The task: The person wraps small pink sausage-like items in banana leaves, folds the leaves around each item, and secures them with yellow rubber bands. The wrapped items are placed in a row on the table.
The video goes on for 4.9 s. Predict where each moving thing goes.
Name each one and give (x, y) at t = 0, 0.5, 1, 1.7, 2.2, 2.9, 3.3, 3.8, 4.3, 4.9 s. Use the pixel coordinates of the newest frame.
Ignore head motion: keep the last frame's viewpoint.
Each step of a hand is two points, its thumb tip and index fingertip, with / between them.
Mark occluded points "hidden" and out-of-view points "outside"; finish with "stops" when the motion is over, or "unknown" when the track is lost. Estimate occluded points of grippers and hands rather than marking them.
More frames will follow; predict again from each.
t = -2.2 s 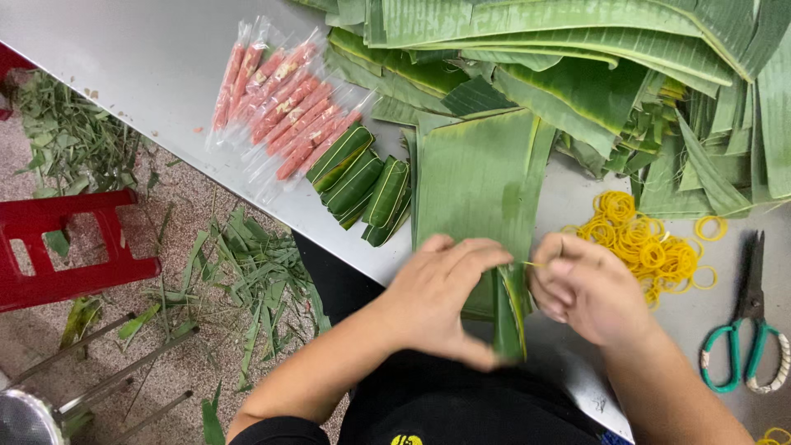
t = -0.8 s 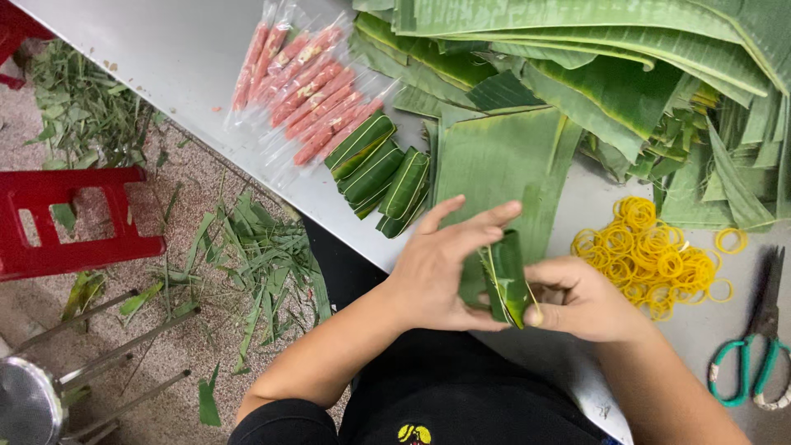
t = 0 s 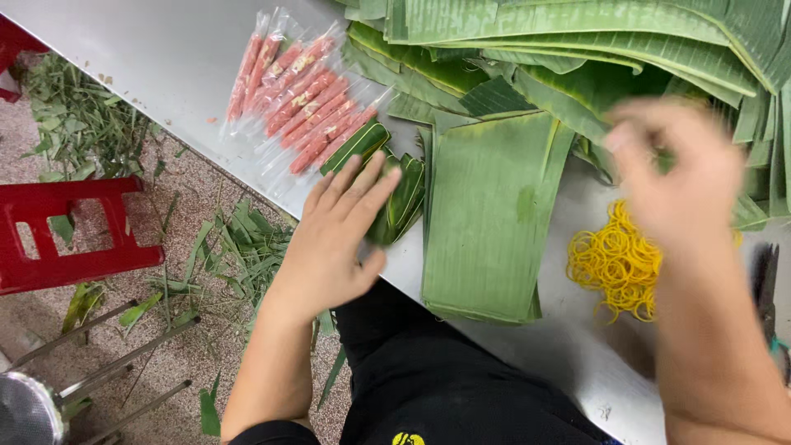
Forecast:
banana leaf parcel: (403, 198) (403, 179) stops
large banana leaf piece: (593, 20) (616, 23) (557, 77) (468, 158) (470, 178) (123, 207) (406, 145) (522, 258) (552, 260) (484, 265)
left hand: (387, 262)/(404, 178) (400, 217)/(408, 165) (526, 259)/(547, 202) (517, 220)/(540, 208) (447, 177)/(471, 177) (203, 198)/(207, 169) (423, 202)/(404, 166) (486, 297)/(505, 274) (497, 309)/(509, 284) (489, 239)/(503, 221)
right hand: (617, 151)/(619, 132) (702, 53)/(731, 13) unknown

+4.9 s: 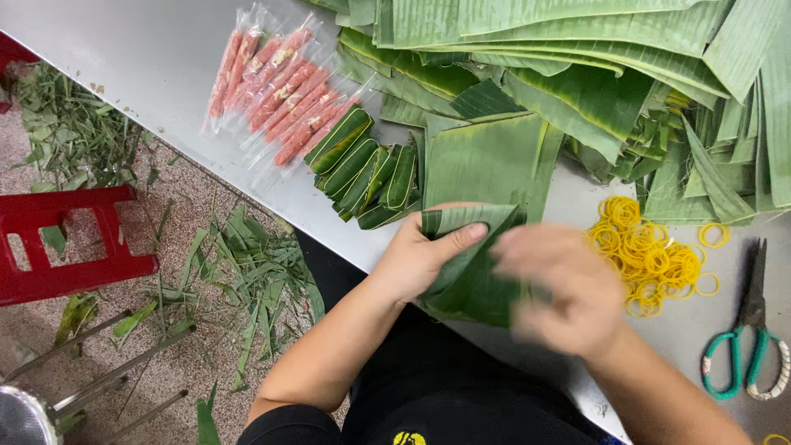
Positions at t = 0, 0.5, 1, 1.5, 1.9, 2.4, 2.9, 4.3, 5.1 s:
large banana leaf piece: (476, 260) (470, 276) (350, 311) (459, 269) (481, 213) (481, 213) (481, 216) (478, 213) (475, 210)
plastic-wrapped pink sausage: hidden hidden hidden hidden (315, 122) (311, 120) (262, 119) (473, 248) hidden
bunch of plastic-wrapped pink sausages: (272, 82) (272, 82) (272, 82) (272, 82) (272, 82) (263, 75) (262, 55) stops
left hand: (482, 235)/(495, 218) (437, 213)/(448, 212) (356, 303)/(360, 281) (406, 264)/(407, 240) (311, 142)/(304, 132) (307, 141)/(292, 131) (283, 104)/(274, 95) (452, 259)/(444, 251) (461, 248)/(466, 225)
right hand: (512, 330)/(503, 266) (571, 230)/(557, 225) (432, 339)/(441, 290) (491, 275)/(481, 254) (475, 279)/(451, 257) (474, 284)/(452, 256) (462, 294)/(451, 256) (492, 253)/(507, 246) (484, 247)/(487, 220)

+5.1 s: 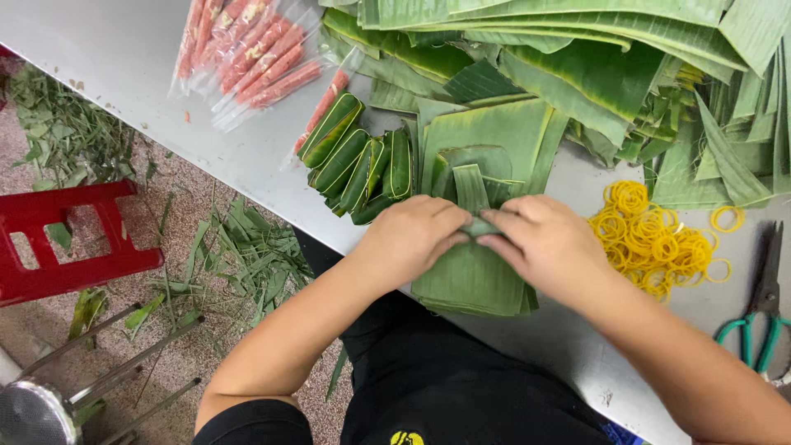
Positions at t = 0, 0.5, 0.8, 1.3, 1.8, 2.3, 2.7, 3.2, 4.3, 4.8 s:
banana leaf parcel: (398, 163) (398, 163) (398, 163) (398, 163) (398, 163) (398, 163) (398, 163) (385, 142) (384, 152) (384, 152)
large banana leaf piece: (475, 204) (469, 204) (465, 233) (470, 227) (468, 223) (465, 218) (465, 211) (465, 202) hidden hidden
banana leaf wrapper: (482, 198) (482, 198) (482, 198) (473, 274) (475, 276) (478, 271) (467, 232) (462, 227) (474, 177) (467, 157)
banana leaf parcel: (330, 130) (330, 130) (330, 130) (330, 130) (330, 130) (330, 130) (330, 130) (302, 93) (279, 78) (279, 78)
banana leaf parcel: (341, 161) (341, 161) (341, 161) (341, 161) (341, 161) (341, 161) (341, 161) (324, 140) (320, 147) (320, 147)
banana leaf parcel: (363, 174) (363, 174) (363, 174) (363, 174) (363, 174) (363, 174) (363, 174) (338, 168) (349, 172) (349, 172)
left hand: (461, 244)/(466, 220) (441, 305)/(451, 284) (433, 302)/(451, 279) (449, 271)/(454, 255) (446, 305)/(466, 252) (446, 267)/(462, 246) (451, 223)/(464, 198) (404, 204)/(411, 185) (468, 192)/(470, 164) (463, 187)/(459, 138)
right hand: (485, 242)/(487, 214) (490, 238)/(484, 217) (492, 270)/(481, 244) (493, 291)/(480, 238) (503, 316)/(476, 237) (500, 291)/(482, 238) (475, 257)/(475, 226) (478, 258)/(478, 225) (486, 196)/(484, 171) (497, 183)/(483, 142)

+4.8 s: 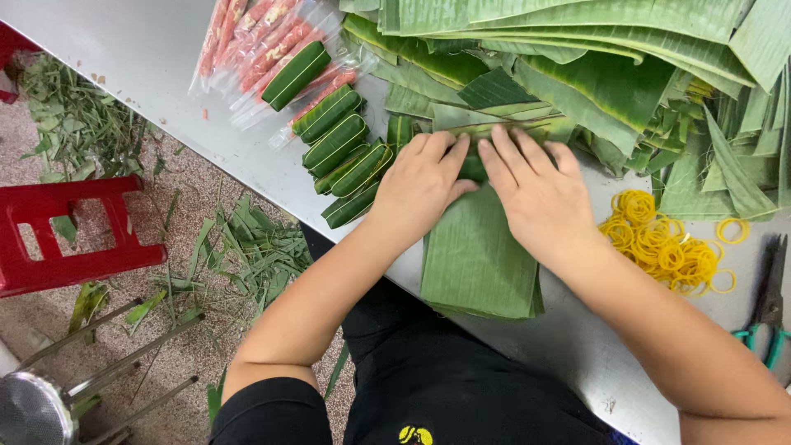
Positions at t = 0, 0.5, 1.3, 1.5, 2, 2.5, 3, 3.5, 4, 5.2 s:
banana leaf wrapper: (475, 158) (478, 224) (487, 285) (472, 271) (489, 299) (498, 288) (508, 293) (485, 288) (480, 273) (474, 282)
yellow rubber band: hidden hidden hidden hidden hidden hidden hidden (640, 226) (520, 252) (507, 244)
left hand: (469, 189)/(467, 140) (492, 231)/(492, 202) (470, 340)/(475, 219) (476, 319)/(468, 223) (468, 302)/(513, 281) (473, 323)/(500, 252) (493, 328)/(503, 254) (486, 341)/(476, 236) (469, 335)/(498, 225) (499, 307)/(459, 234)
right hand: (502, 185)/(490, 145) (495, 242)/(514, 169) (494, 335)/(488, 253) (480, 316)/(471, 254) (471, 325)/(474, 291) (513, 261)/(494, 244) (541, 274)/(508, 258) (633, 225)/(641, 226) (529, 264)/(513, 259) (498, 271)/(483, 222)

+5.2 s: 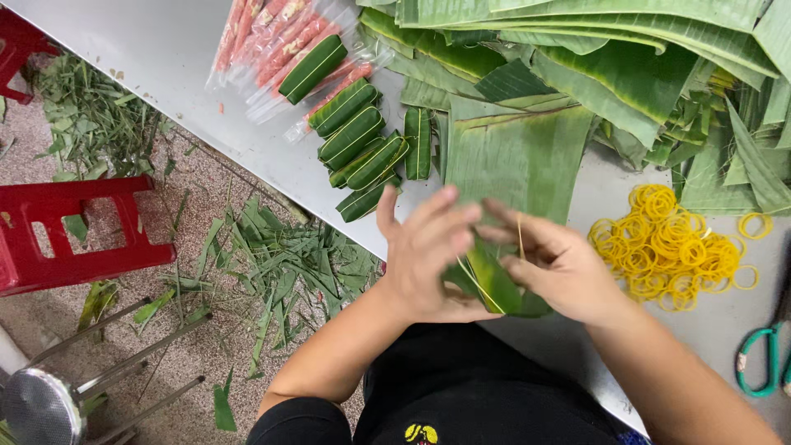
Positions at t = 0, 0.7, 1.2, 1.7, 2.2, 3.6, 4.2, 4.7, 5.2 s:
banana leaf wrapper: (486, 278) (482, 312) (376, 136) stops
yellow rubber band: (519, 241) (513, 313) hidden hidden hidden hidden hidden hidden hidden
split banana leaf piece: hidden hidden (574, 13) (519, 148) (561, 169) (564, 244) (495, 323) (518, 209) (503, 222)
banana leaf parcel: (313, 68) (313, 68) (313, 68) (313, 68) (313, 68) (313, 68) (313, 68) (313, 68) (304, 49)
left hand: (511, 305)/(473, 230) (461, 376)/(509, 259) (366, 195)/(370, 142) (414, 166)/(431, 133) (447, 198)/(454, 184) (507, 286)/(517, 270) (498, 312)/(488, 300) (326, 130)/(326, 109) (337, 94)/(326, 86)
right hand: (509, 268)/(494, 219) (532, 278)/(505, 286) (531, 48)/(544, 13) (474, 273)/(474, 260) (668, 203)/(598, 160) (569, 237)/(572, 219) (495, 292)/(520, 282) (519, 266)/(500, 244) (493, 283)/(465, 257)

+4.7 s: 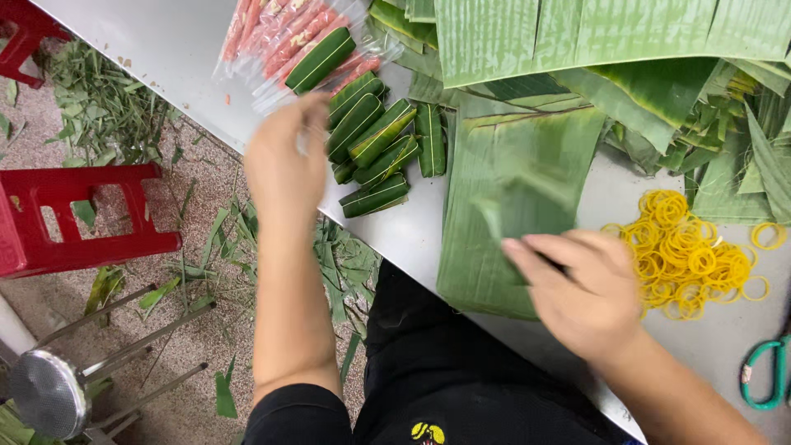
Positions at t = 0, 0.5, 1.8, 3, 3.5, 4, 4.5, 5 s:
plastic-wrapped pink sausage: (356, 73) (360, 75) (533, 243) hidden hidden hidden hidden hidden
split banana leaf piece: (525, 210) (509, 223) (518, 219) (505, 202) (502, 228) (514, 215) hidden hidden
banana leaf wrapper: (519, 210) (519, 210) (519, 210) (519, 210) (510, 275) (513, 229) (523, 212) (528, 171)
banana leaf parcel: (320, 59) (314, 43) (342, 25) stops
left hand: (334, 125)/(334, 104) (346, 88)/(335, 80) (493, 269)/(494, 244) (467, 307)/(485, 283) (466, 285)/(486, 262) (502, 241)/(505, 220) (500, 221)/(511, 202) (510, 191)/(524, 147)
right hand: (525, 267)/(507, 245) (497, 284)/(470, 257) (527, 271)/(536, 252) (525, 238)/(522, 205) (511, 300)/(516, 239) (518, 263)/(524, 227) (526, 235)/(534, 207) (544, 198)/(547, 162)

